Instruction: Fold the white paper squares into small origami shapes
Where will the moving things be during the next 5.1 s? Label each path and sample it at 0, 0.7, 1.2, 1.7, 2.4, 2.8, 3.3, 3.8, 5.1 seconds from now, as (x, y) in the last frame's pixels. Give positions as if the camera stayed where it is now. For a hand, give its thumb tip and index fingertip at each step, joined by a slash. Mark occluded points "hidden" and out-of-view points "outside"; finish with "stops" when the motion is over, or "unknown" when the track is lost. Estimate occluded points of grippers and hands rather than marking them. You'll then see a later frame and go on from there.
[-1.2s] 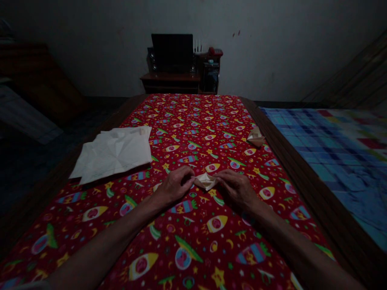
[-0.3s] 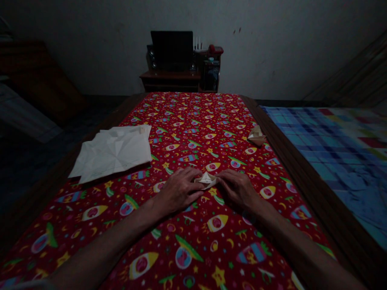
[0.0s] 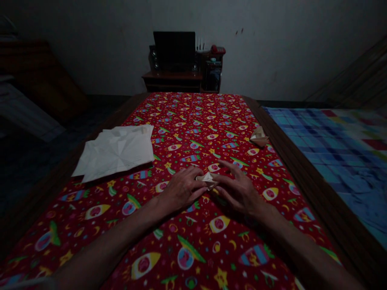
left hand: (206, 189)/(206, 187) (208, 187)/(209, 185) (203, 183)/(208, 179) (205, 183)/(206, 183) (204, 185)/(207, 185) (205, 182)/(206, 183) (204, 182)/(207, 182) (203, 183)/(205, 185) (202, 181)/(210, 164)
right hand: (219, 186)/(213, 178) (212, 177)/(213, 177) (218, 179)/(221, 183) (224, 186)/(222, 188) (219, 178)/(217, 180) (217, 178)/(216, 179) (217, 177)/(216, 176) (224, 186)/(223, 189) (219, 183)/(218, 185)

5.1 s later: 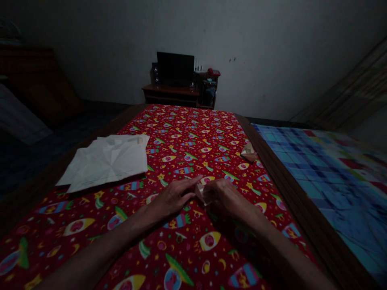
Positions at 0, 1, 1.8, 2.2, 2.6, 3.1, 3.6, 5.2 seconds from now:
small folded white origami piece: (201, 191) (252, 144) (212, 169) (245, 144) (252, 144) (250, 145) (250, 143) (251, 147)
left hand: (194, 194)/(203, 178) (194, 188)/(205, 184) (212, 177)/(216, 175) (206, 176)/(210, 170) (201, 176)/(207, 175) (199, 178)/(208, 176) (207, 174)/(218, 175) (246, 161)/(253, 162)
right hand: (211, 197)/(210, 199) (251, 142)/(253, 150) (212, 173)/(205, 177) (245, 147)/(243, 153) (254, 144)/(259, 147) (250, 144)/(254, 143) (252, 143)/(256, 143) (254, 147)/(257, 145)

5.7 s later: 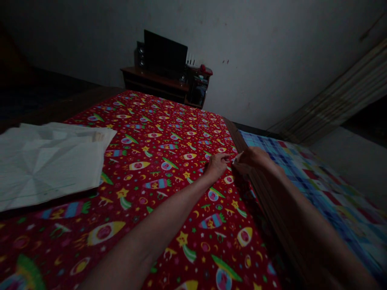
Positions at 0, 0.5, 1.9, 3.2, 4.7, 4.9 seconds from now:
left hand: (224, 160)/(231, 157) (228, 165)/(233, 159) (233, 163)/(236, 157) (229, 162)/(235, 153) (230, 172)/(238, 169) (229, 172)/(237, 169)
right hand: (240, 160)/(243, 159) (244, 163)/(242, 168) unknown

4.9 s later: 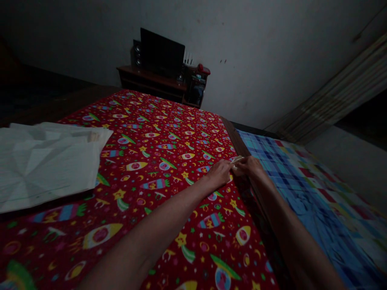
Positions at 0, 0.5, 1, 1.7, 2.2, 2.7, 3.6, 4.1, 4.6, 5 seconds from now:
left hand: (227, 171)/(235, 168) (227, 171)/(234, 169) (227, 171)/(234, 168) (225, 164)/(234, 161) (204, 174)/(215, 173) (177, 187)/(189, 186) (80, 199)/(93, 176) (85, 198)/(91, 177) (79, 201)/(90, 180) (80, 201)/(90, 183)
right hand: (237, 164)/(238, 165) (237, 162)/(239, 164) (238, 160)/(239, 162) (254, 161)/(251, 168) (239, 163)/(240, 163) (259, 155)/(253, 159) (246, 180)/(240, 181) (235, 186)/(233, 184) stops

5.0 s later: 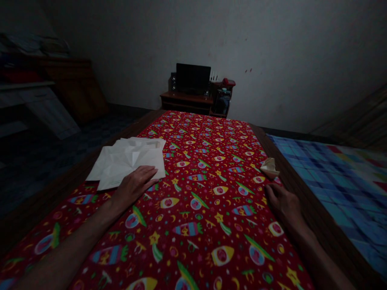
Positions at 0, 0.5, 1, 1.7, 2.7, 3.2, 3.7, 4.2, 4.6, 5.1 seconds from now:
white paper square: hidden hidden hidden (143, 157) (143, 157) (143, 157) (143, 157) (143, 157) (143, 159) (157, 165)
left hand: (157, 181)/(159, 172) (157, 178)/(158, 174) (156, 176)/(157, 173) (164, 178)/(163, 172) (164, 176)/(162, 170) (164, 176)/(162, 170) (163, 173)/(161, 172) (163, 176)/(160, 173) (155, 174)/(160, 171) (164, 180)/(167, 180)

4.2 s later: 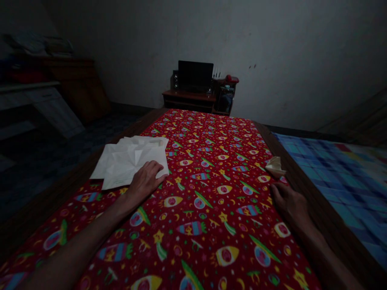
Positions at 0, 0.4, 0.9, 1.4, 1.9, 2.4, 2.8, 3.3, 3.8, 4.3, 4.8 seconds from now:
white paper square: (147, 156) (147, 157) (162, 164) (215, 207) (217, 212) (217, 200) (214, 194) (214, 193) stops
left hand: (167, 175)/(164, 171) (160, 173)/(164, 170) (168, 179)/(172, 179) (211, 233)/(212, 233) (192, 230)/(208, 218) (198, 209)/(198, 214) (200, 192)/(193, 200) (203, 193)/(203, 183) (217, 218)/(225, 203) (218, 220)/(225, 207) (216, 223)/(223, 213)
right hand: (272, 187)/(271, 186) (272, 187)/(272, 186) (271, 187)/(270, 186) (237, 219)/(231, 203) (242, 242)/(233, 237) (236, 210)/(234, 221) (230, 196)/(232, 203) (229, 194)/(232, 201) (230, 193)/(233, 201) (230, 193)/(232, 200) (212, 227)/(210, 201)

